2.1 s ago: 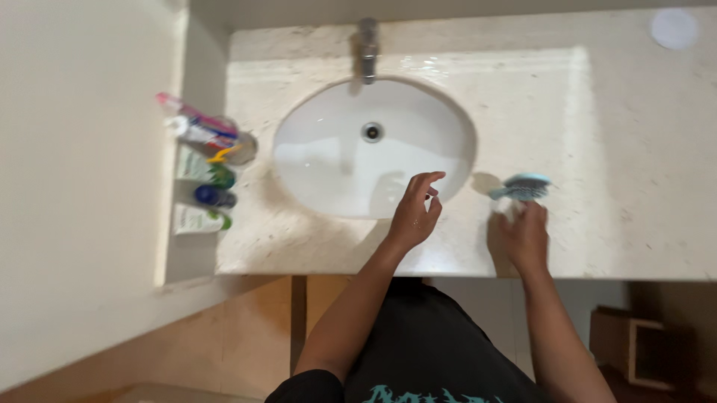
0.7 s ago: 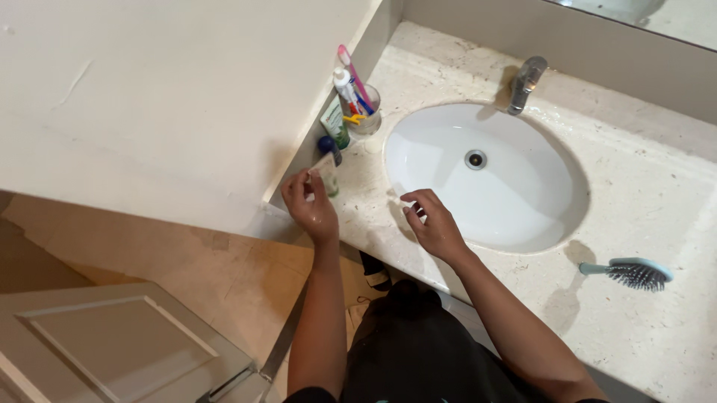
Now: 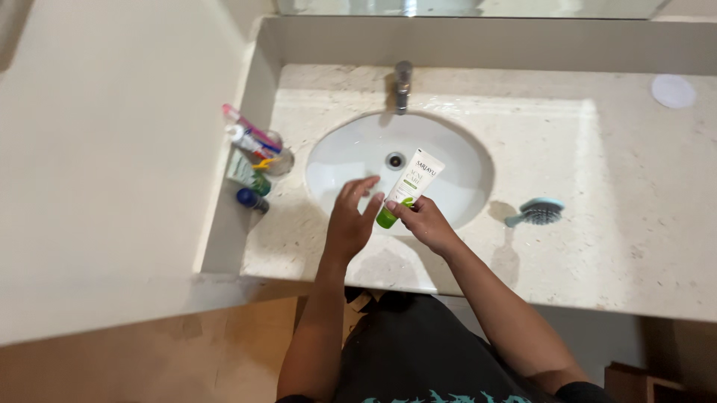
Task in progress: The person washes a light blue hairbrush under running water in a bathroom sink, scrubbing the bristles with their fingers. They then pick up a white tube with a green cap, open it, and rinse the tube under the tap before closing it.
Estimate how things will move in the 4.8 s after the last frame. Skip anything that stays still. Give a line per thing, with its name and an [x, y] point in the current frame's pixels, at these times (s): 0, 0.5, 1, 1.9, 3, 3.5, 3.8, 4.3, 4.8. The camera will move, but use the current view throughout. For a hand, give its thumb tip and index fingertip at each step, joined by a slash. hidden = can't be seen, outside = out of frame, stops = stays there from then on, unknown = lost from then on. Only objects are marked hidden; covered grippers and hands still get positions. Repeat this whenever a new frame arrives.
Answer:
white face wash tube: [412, 182] [458, 183] [459, 181] [467, 153] [466, 160] [462, 146] [452, 151] stops
green tube cap: [387, 218] [416, 204] [416, 190] [419, 169] [402, 169] [412, 168] stops
left hand: [383, 196]/[377, 178] [426, 217]/[416, 190] [413, 181]/[409, 189] [430, 177]/[423, 156] [398, 146]/[408, 172] [422, 178]/[416, 151] stops
right hand: [390, 203]/[391, 207] [433, 178]/[426, 195] [430, 173]/[425, 180] [440, 152]/[431, 156] [441, 160]/[433, 151] [473, 137]/[446, 143] [466, 139]/[445, 148] [463, 140]/[446, 150] [460, 140]/[444, 150]

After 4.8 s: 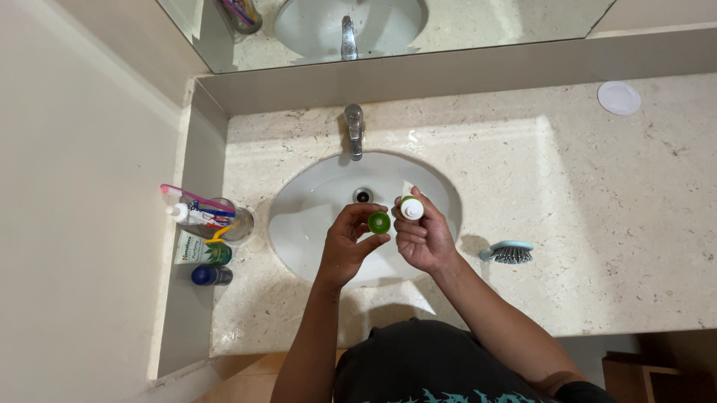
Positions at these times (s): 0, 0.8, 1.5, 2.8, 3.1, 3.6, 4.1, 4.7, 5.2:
white face wash tube: [410, 204] [435, 197] [433, 196] [434, 197] [430, 199] [431, 199] [430, 198] [433, 196] [432, 192]
green tube cap: [379, 223] [383, 221] [391, 214] stops
left hand: [388, 238]/[378, 210] [396, 234]/[383, 215] [395, 234]/[382, 207] [390, 233]/[384, 209] [384, 219]/[388, 218] [378, 218]/[387, 220] [378, 217]/[379, 210] [375, 217]/[383, 217] [392, 232]/[380, 211]
right hand: [418, 189]/[402, 203] [403, 205]/[399, 213] [412, 196]/[403, 210] stops

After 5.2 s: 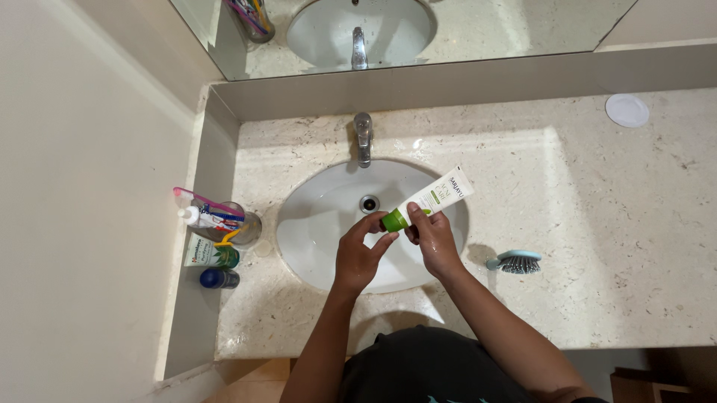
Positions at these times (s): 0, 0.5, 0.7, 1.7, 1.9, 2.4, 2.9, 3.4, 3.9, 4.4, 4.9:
white face wash tube: [436, 196] [433, 199] [433, 200] [437, 210] [437, 213] [430, 203] [418, 205] [418, 205] [418, 205] [418, 204] [424, 201]
green tube cap: [393, 221] [395, 221] [391, 221] [395, 223] [398, 222] [411, 215] stops
left hand: [396, 236]/[384, 215] [394, 237]/[386, 215] [384, 226]/[388, 221] [395, 218]/[391, 217] [390, 215]/[392, 218] [385, 221]/[403, 206] [397, 237]/[406, 204] [400, 237]/[407, 204] [398, 238]/[407, 204] [398, 239]/[407, 204] [413, 245]/[405, 204]
right hand: [414, 203]/[409, 217] [412, 204]/[407, 217] [410, 206]/[405, 218] [410, 208]/[398, 211] [407, 205]/[401, 211] [429, 193]/[422, 228] [421, 195]/[430, 226] [419, 193]/[429, 223] [419, 194]/[428, 223] [420, 194]/[430, 224] [421, 193]/[410, 207]

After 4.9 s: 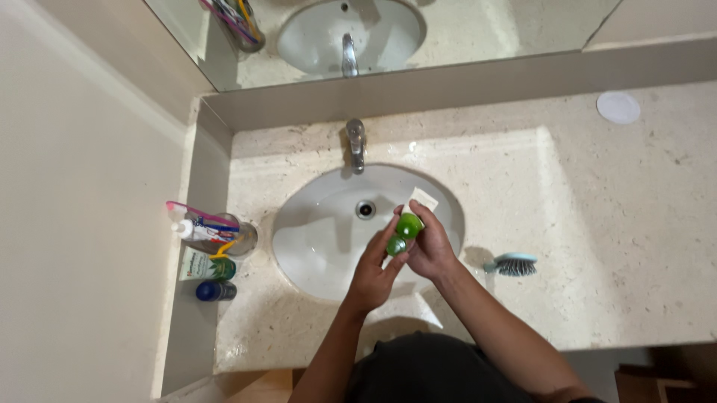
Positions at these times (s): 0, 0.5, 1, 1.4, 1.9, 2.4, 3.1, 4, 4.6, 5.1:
white face wash tube: [418, 209] [425, 210] [426, 213] [446, 233] [421, 240] [390, 268] [367, 286] [336, 211] [344, 190] [344, 191]
green tube cap: [407, 229] [401, 236] [392, 247] [411, 261] [403, 276] [370, 286] [360, 308] [368, 218] [375, 197] [373, 196]
left hand: [408, 254]/[399, 213] [406, 260]/[390, 227] [398, 260]/[387, 234] [414, 276]/[406, 244] [404, 280]/[408, 265] [382, 291]/[372, 266] [369, 310]/[358, 281] [361, 215]/[356, 210] [367, 193]/[364, 190] [361, 190]/[363, 190]
right hand: [415, 202]/[404, 216] [414, 209]/[405, 214] [406, 220]/[399, 211] [445, 208]/[443, 215] [417, 215]/[412, 224] [372, 284]/[379, 265] [354, 306]/[363, 287] [363, 170]/[354, 149] [355, 146]/[348, 130] [374, 174]/[371, 177]

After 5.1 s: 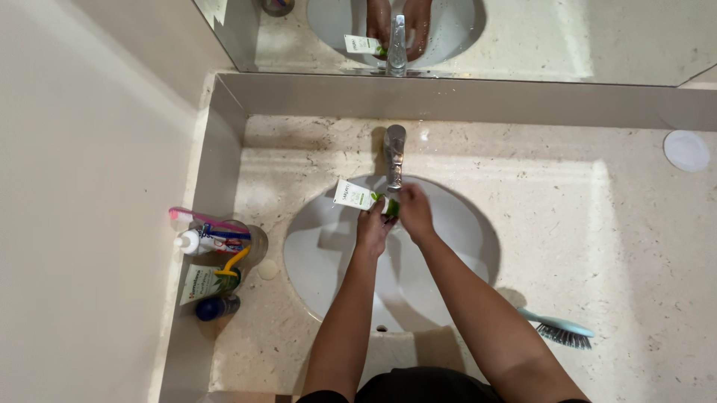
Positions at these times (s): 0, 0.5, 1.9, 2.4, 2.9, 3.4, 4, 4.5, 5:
white face wash tube: [361, 197] [362, 198] [401, 206] [383, 198] [404, 204] [414, 204] [386, 207] [394, 218] [395, 203]
green tube cap: [392, 207] hidden [394, 237] [392, 229] [400, 231] [408, 234] [398, 236] [411, 246] hidden
left hand: [380, 200]/[382, 198] [374, 199]/[390, 205] [397, 193]/[397, 189] [384, 181]/[388, 178] [399, 189]/[384, 180] [394, 191]/[393, 188] [385, 193]/[390, 191] [384, 199]/[383, 196] [395, 195]/[395, 190]
right hand: [401, 189]/[396, 190] [372, 189]/[377, 198] [396, 203]/[392, 200] [390, 202]/[386, 213] [405, 201]/[396, 207] [414, 213]/[409, 216] [392, 197]/[386, 197] [387, 191]/[387, 195] [401, 189]/[393, 197]

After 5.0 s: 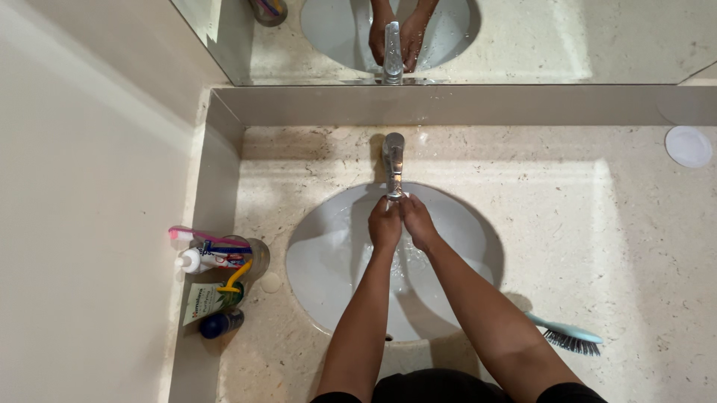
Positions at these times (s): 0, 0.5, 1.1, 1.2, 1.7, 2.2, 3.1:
white face wash tube: [395, 210] [394, 214] [400, 229] [400, 227] [362, 229] [360, 245] [347, 302]
green tube cap: hidden hidden [396, 259] [398, 256] [368, 243] [373, 264] [380, 311]
chrome faucet lever: [393, 152] [393, 152] [393, 152] [393, 152] [390, 156] [381, 167] [381, 167]
left hand: [395, 203]/[395, 197] [395, 205]/[395, 211] [393, 201]/[396, 195] [395, 197]/[401, 197] [365, 221]/[363, 215] [359, 241]/[356, 231] [249, 329]/[227, 338]
right hand: [401, 196]/[394, 204] [403, 197]/[393, 208] [400, 194]/[392, 194] [406, 190]/[398, 190] [396, 164]/[405, 147] [398, 194]/[407, 178] [359, 318]/[363, 304]

